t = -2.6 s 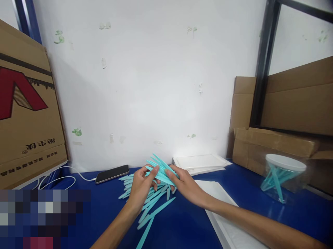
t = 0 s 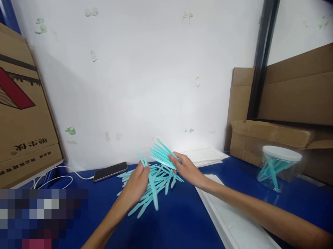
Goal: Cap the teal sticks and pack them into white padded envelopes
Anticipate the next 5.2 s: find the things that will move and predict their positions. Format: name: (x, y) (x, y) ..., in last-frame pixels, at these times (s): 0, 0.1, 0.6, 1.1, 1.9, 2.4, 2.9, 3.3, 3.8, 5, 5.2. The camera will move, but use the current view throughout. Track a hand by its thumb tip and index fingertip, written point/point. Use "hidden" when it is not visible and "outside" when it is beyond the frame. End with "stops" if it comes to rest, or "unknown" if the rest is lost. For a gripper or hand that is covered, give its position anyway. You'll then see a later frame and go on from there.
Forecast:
bunch of teal sticks: (166, 158) (165, 161) (159, 168) (159, 170) (156, 176) (147, 177) (153, 182) (157, 186) (163, 187) (168, 189) (164, 187)
left hand: (152, 165)/(152, 170) (150, 160)/(150, 164) (156, 161)/(154, 162) (137, 157)/(135, 150) (164, 167)/(169, 170) (155, 163)/(156, 180) unknown
right hand: (169, 155)/(172, 166) (168, 157)/(171, 169) (161, 172)/(162, 175) (160, 175)/(168, 183) (157, 182)/(156, 183) (166, 183)/(167, 180) (165, 179)/(150, 169) (181, 144)/(178, 143) unknown

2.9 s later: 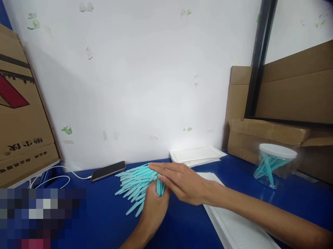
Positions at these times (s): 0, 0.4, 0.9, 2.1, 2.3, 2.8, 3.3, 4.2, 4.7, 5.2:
bunch of teal sticks: (151, 181) (155, 185) (161, 185) (165, 187) (162, 186) (137, 171) (125, 123) (123, 124) (128, 124) (124, 124)
white padded envelope: (197, 153) (197, 153) (197, 153) (193, 154) (192, 152) (211, 179) (183, 197) (172, 200) (169, 201) (168, 194)
right hand: (162, 178)/(147, 168) (179, 143)/(176, 142) unknown

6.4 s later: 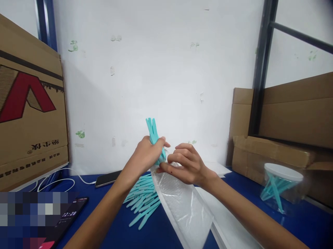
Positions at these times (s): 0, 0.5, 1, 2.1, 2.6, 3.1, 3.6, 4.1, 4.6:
white padded envelope: (182, 202) (171, 190) (170, 179) (168, 210) (163, 209) (191, 186) (235, 225) (236, 229) (236, 224)
left hand: (165, 138)/(168, 146) (172, 145)/(163, 151) (171, 149)/(171, 141) (159, 170)/(159, 167) (162, 171)/(158, 171) unknown
right hand: (161, 165)/(167, 169) (167, 157)/(166, 163) (168, 152)/(172, 154) (185, 160)/(172, 164) (176, 173)/(168, 168) (200, 133)/(197, 139) (203, 182)/(200, 188) (201, 187)/(197, 191) (203, 183)/(199, 188)

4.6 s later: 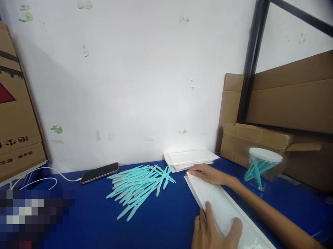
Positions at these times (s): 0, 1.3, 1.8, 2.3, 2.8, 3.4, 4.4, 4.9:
white padded envelope: (221, 205) (235, 181) stops
stack of white padded envelopes: (217, 210) (232, 185) stops
right hand: (192, 171)/(188, 176) (176, 167)/(178, 157) (176, 166)/(174, 160) (169, 173)/(166, 171) (171, 173)/(168, 168) (170, 173)/(167, 171) (162, 185)/(161, 186) (162, 178)/(159, 175)

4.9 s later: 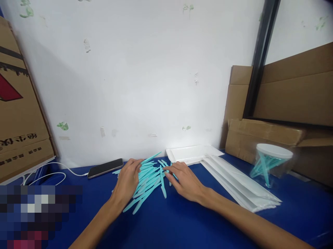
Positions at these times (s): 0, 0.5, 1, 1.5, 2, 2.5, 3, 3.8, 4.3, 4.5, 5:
bunch of teal sticks: (146, 161) (173, 171) (173, 177) (171, 181) (173, 177) (183, 167) (185, 172) (183, 176) (182, 177) (182, 176) (178, 181)
left hand: (138, 167)/(145, 161) (149, 170)/(152, 173) (138, 176)/(138, 180) (163, 176)/(164, 173) (163, 179)/(167, 179) (165, 189)/(166, 186) (153, 186)/(155, 186) (151, 186)/(150, 189) (150, 180)/(149, 187) (150, 173)/(150, 180) (159, 171)/(158, 179)
right hand: (166, 174)/(162, 171) (175, 158)/(172, 167) (173, 160)/(173, 171) (171, 164)/(167, 169) (174, 159)/(173, 167) (183, 151)/(182, 161) (179, 154)/(179, 167) (175, 158)/(176, 168) (174, 159)/(175, 168) (175, 158)/(175, 167) (173, 161)/(171, 170)

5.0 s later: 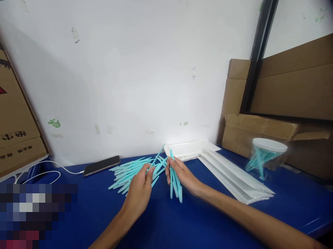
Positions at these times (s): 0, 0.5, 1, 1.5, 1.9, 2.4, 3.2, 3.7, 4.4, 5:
bunch of teal sticks: (175, 176) (175, 174) (175, 174) (175, 174) (175, 176) (174, 179) (185, 171) (179, 171) stops
left hand: (155, 167)/(155, 175) (162, 169)/(161, 179) (156, 167)/(158, 176) (157, 170)/(160, 179) (165, 174)/(166, 182) (165, 176)/(167, 185) (151, 176)/(150, 177) (152, 183)/(152, 183) (147, 184)/(146, 186) (150, 174)/(150, 174)
right hand: (169, 157)/(168, 166) (171, 157)/(166, 167) (172, 157)/(165, 167) (171, 158)/(167, 169) (170, 159)/(167, 167) (172, 158)/(168, 162) (185, 146)/(180, 155) (172, 159)/(176, 171) stops

